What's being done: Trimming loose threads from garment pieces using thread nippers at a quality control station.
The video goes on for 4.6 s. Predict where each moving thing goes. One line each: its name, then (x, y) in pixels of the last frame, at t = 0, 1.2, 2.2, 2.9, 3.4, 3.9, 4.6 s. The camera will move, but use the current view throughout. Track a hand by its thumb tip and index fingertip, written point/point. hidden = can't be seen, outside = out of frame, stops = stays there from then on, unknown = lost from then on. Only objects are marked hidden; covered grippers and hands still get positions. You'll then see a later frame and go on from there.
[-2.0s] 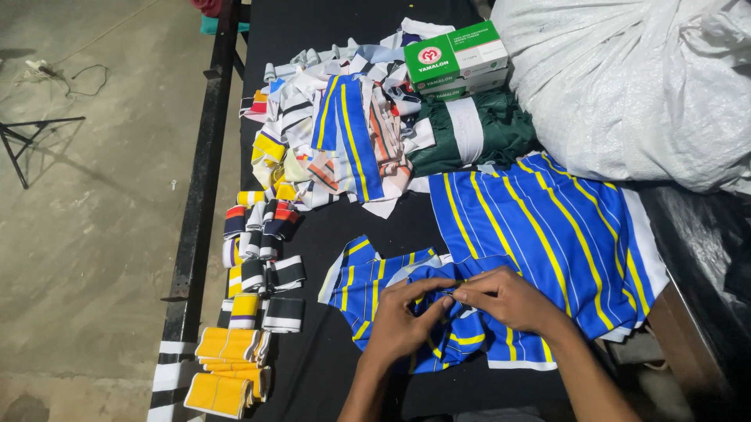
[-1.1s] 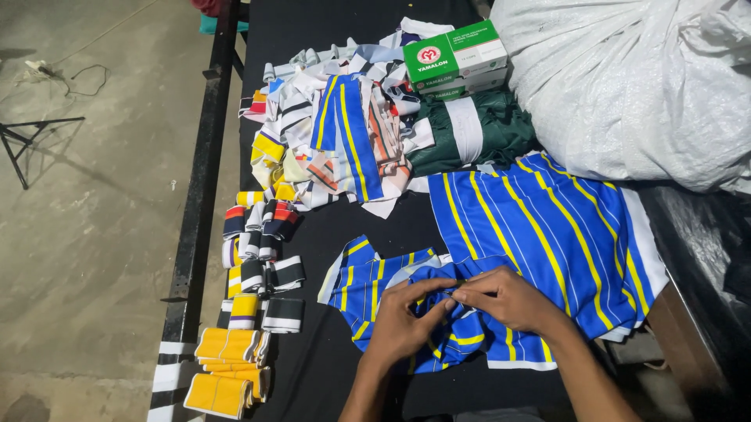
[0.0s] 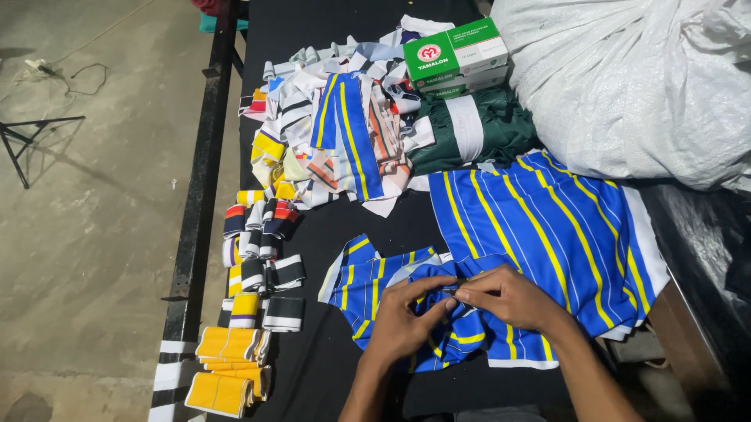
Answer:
small thread nippers: (465, 284) (479, 278) (471, 277) (467, 293) stops
left hand: (455, 301)/(454, 279) (425, 289)/(424, 281) (450, 302)/(454, 288) (451, 304)/(450, 283) (455, 307)/(455, 287) stops
right hand: (457, 297)/(465, 316) (462, 288)/(462, 291) (464, 283)/(462, 272) (468, 302)/(454, 301) (462, 302)/(475, 320) stops

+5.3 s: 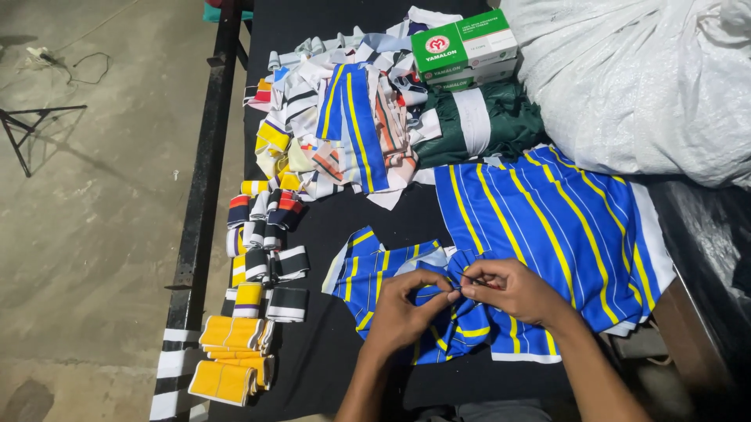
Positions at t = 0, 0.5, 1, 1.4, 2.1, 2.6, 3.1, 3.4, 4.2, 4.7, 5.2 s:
left hand: (458, 294)/(452, 291) (455, 290)/(455, 274) (456, 291)/(454, 271) (457, 293)/(457, 273) (460, 295)/(460, 276) (453, 293)/(450, 267) (429, 289)/(455, 284) (456, 290)/(455, 281) (455, 292)/(453, 268) (461, 296)/(458, 274) (459, 296)/(458, 274)
right hand: (462, 291)/(460, 292) (470, 287)/(460, 281) (471, 292)/(460, 281) (467, 290)/(456, 293) (465, 290)/(459, 303) (463, 289)/(449, 264) (465, 281)/(466, 285) (467, 279)/(458, 274) (472, 286)/(459, 277) (465, 288)/(457, 294) (471, 287)/(459, 290)

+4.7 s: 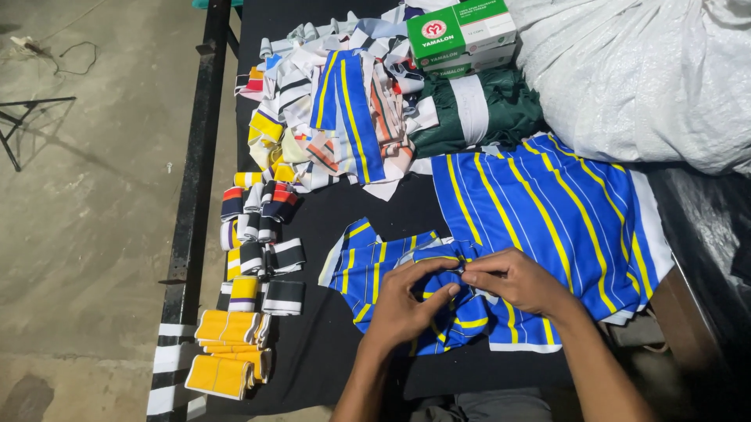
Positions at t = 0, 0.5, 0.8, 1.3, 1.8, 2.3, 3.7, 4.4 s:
left hand: (458, 287)/(456, 265) (457, 287)/(456, 265) (461, 290)/(460, 268) (461, 292)/(462, 268) (462, 293)/(462, 269) (455, 286)/(458, 268) (451, 284)/(445, 281) (437, 275)/(444, 257)
right hand: (463, 279)/(455, 285) (468, 278)/(457, 281) (465, 280)/(467, 297) (466, 280)/(491, 298) (466, 281)/(495, 296) (475, 282)/(461, 278) (472, 278)/(460, 273) (465, 283)/(451, 276)

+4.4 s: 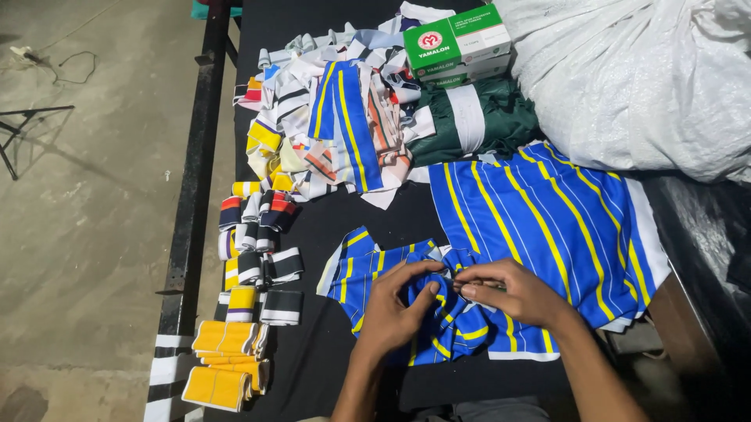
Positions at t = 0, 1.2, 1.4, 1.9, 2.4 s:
left hand: (436, 284)/(442, 266) (447, 295)/(451, 280) (451, 298)/(454, 282) stops
right hand: (464, 292)/(450, 284) (461, 295)/(456, 304) (459, 296)/(463, 310) (461, 294)/(463, 308) (457, 295)/(472, 312)

